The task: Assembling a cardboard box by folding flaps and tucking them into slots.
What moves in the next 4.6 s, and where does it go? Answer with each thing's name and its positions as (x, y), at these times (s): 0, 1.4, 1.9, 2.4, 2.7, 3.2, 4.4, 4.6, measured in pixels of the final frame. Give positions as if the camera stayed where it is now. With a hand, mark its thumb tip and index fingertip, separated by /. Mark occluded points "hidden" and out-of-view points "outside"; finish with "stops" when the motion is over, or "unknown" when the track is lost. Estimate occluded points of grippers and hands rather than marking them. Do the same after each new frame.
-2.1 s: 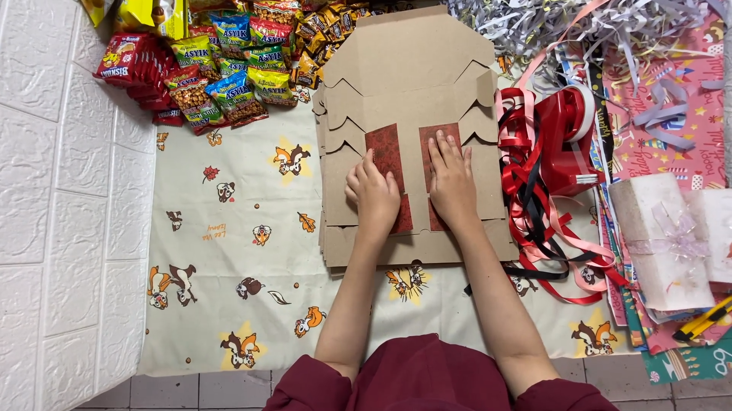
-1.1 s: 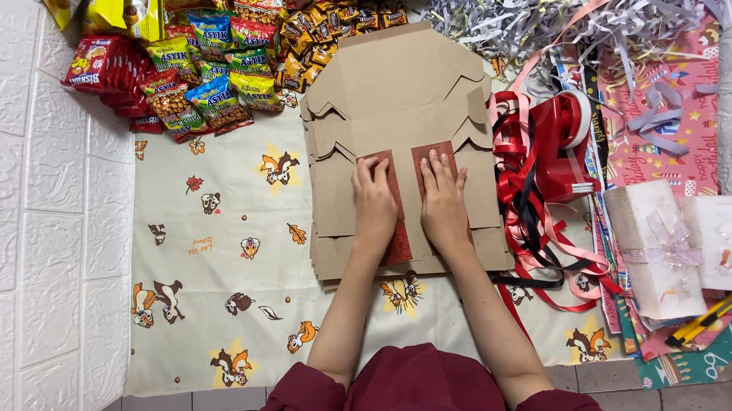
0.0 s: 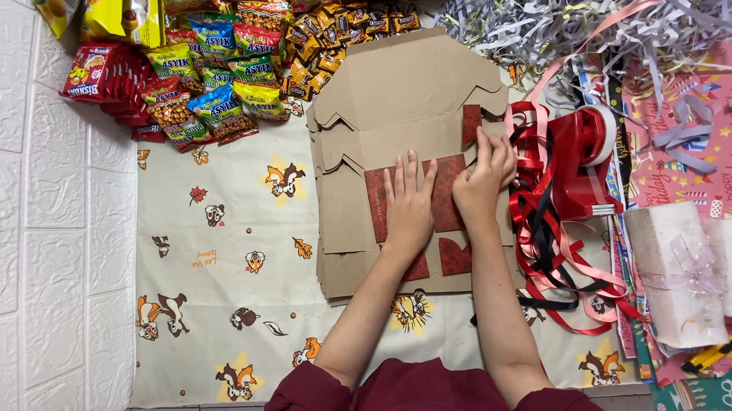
left hand: (421, 201)/(435, 162) (424, 193)/(419, 158) (425, 191)/(412, 158) (381, 186)/(362, 168) (356, 186)/(324, 175) (358, 186)/(315, 164) (395, 183)/(389, 153) (398, 179)/(390, 150)
right hand: (470, 179)/(479, 130) (450, 177)/(442, 135) (431, 195)/(434, 138) (395, 180)/(433, 136) (394, 179)/(432, 135) (395, 178)/(431, 135) stops

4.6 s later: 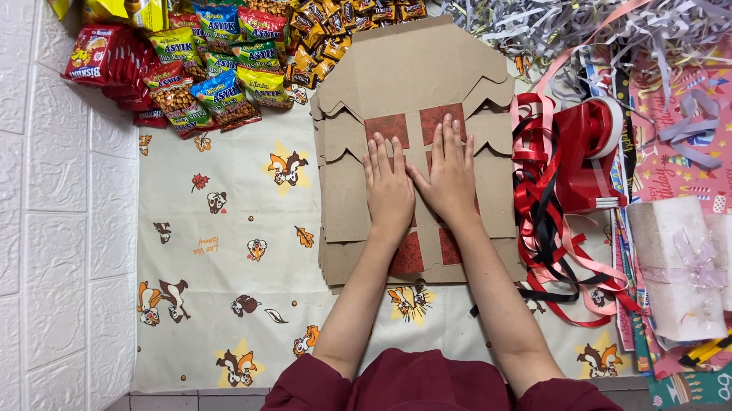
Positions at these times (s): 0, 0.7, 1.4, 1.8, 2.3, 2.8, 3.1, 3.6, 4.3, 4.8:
brown cardboard box blank with red patterned flaps: (416, 156) (415, 160) (417, 155) (415, 154) (418, 153) (417, 151) (417, 149) (427, 150) (437, 168) (439, 187)
left hand: (402, 170)/(395, 140) (419, 179)/(401, 149) (414, 178)/(399, 148) (405, 174)/(401, 140) (399, 171)/(400, 138) (393, 169)/(397, 144) (370, 149)/(357, 134) (384, 150)/(367, 112) (376, 162)/(377, 161) (377, 170)/(352, 147)
right hand: (404, 165)/(435, 126) (403, 154)/(383, 136) (381, 144)/(362, 134) (410, 151)/(375, 127) (445, 121)/(464, 100) (452, 114)/(481, 116) (456, 114)/(473, 96) (466, 121)/(486, 76) (498, 120)/(502, 123) (509, 128)/(506, 123)

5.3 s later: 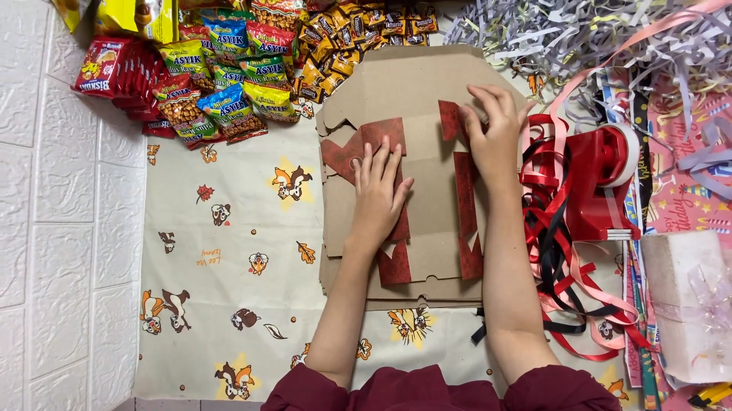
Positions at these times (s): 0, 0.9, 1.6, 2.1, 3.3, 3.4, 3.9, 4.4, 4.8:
left hand: (410, 178)/(400, 145) (413, 181)/(402, 148) (377, 172)/(375, 142) (380, 202)/(374, 170) (429, 205)/(421, 167) unknown
right hand: (464, 104)/(471, 89) (444, 158)/(450, 130) (458, 155)/(462, 133) (495, 133)/(503, 118) (464, 161)/(475, 106) (462, 160)/(460, 109) (447, 156)/(451, 113) (480, 126)/(467, 82) (434, 128)/(457, 103)

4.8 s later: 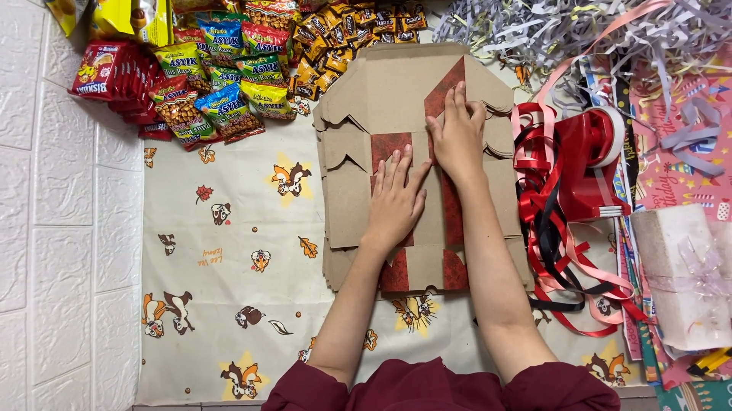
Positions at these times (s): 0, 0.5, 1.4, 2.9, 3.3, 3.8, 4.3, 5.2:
left hand: (423, 190)/(431, 162) (425, 195)/(414, 179) (426, 194)/(416, 181) (413, 173)/(414, 160) (353, 125)/(341, 101) (366, 111)/(360, 93) (419, 124)/(395, 96) (421, 128)/(395, 96)
right hand: (429, 118)/(450, 94) (401, 136)/(447, 93) (402, 136)/(447, 92) (403, 137)/(447, 94) (404, 136)/(448, 93) (404, 135)/(447, 93) (417, 133)/(449, 92) (423, 125)/(447, 94)

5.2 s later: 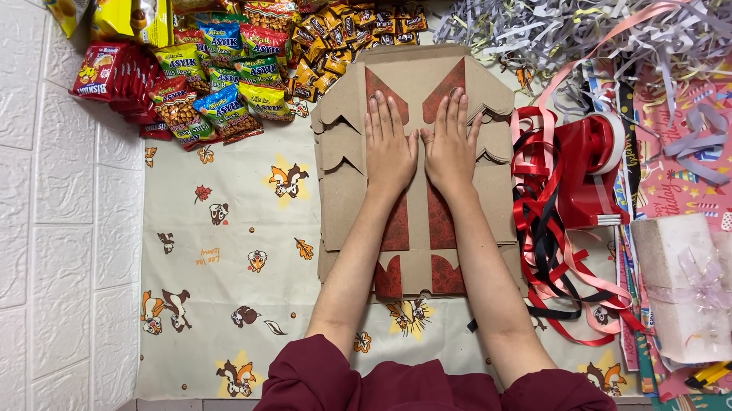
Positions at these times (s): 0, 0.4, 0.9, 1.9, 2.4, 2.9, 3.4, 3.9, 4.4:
brown cardboard box blank with red patterned flaps: (416, 171) (415, 172) (414, 179) (412, 175) (421, 177) (423, 179) (421, 175) (427, 193) (417, 199)
left hand: (418, 131)/(391, 99) (418, 131)/(390, 99) (365, 124)/(376, 102) (362, 154)/(363, 133) (381, 155)/(373, 123) (380, 153)/(366, 121) (373, 152)/(352, 122) (376, 173)/(354, 157) (369, 144)/(357, 134)
right hand: (419, 128)/(445, 97) (420, 139)/(441, 108) (444, 140)/(462, 112) (443, 145)/(449, 118) (468, 145)/(473, 118) (458, 133)/(481, 112) (458, 157)/(497, 99) (494, 160)/(518, 148) (454, 136)/(469, 136)

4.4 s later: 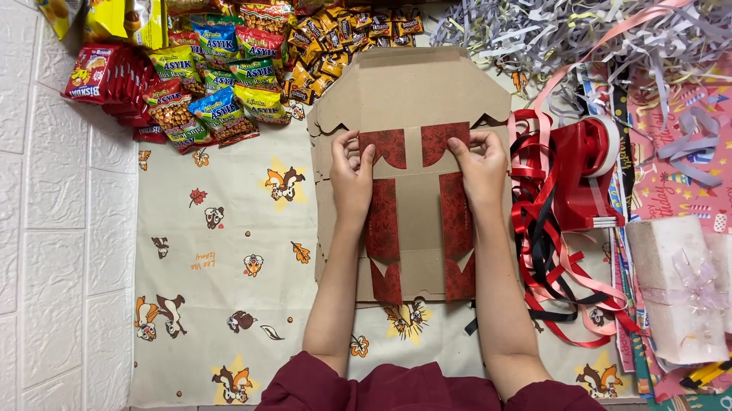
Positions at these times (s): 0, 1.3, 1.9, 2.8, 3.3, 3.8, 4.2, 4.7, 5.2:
brown cardboard box blank with red patterned flaps: (416, 200) (415, 203) (413, 187) (413, 179) stops
left hand: (367, 146)/(355, 135) (415, 171)/(402, 149) (407, 155)/(400, 133) (402, 150)/(400, 123) (402, 151)/(400, 122) (404, 151)/(400, 122) (404, 152)/(400, 122) (404, 151)/(400, 123) (414, 152)/(400, 123)
right hand: (452, 137)/(467, 138) (425, 164)/(438, 131) (423, 151)/(439, 114) (423, 143)/(436, 108) stops

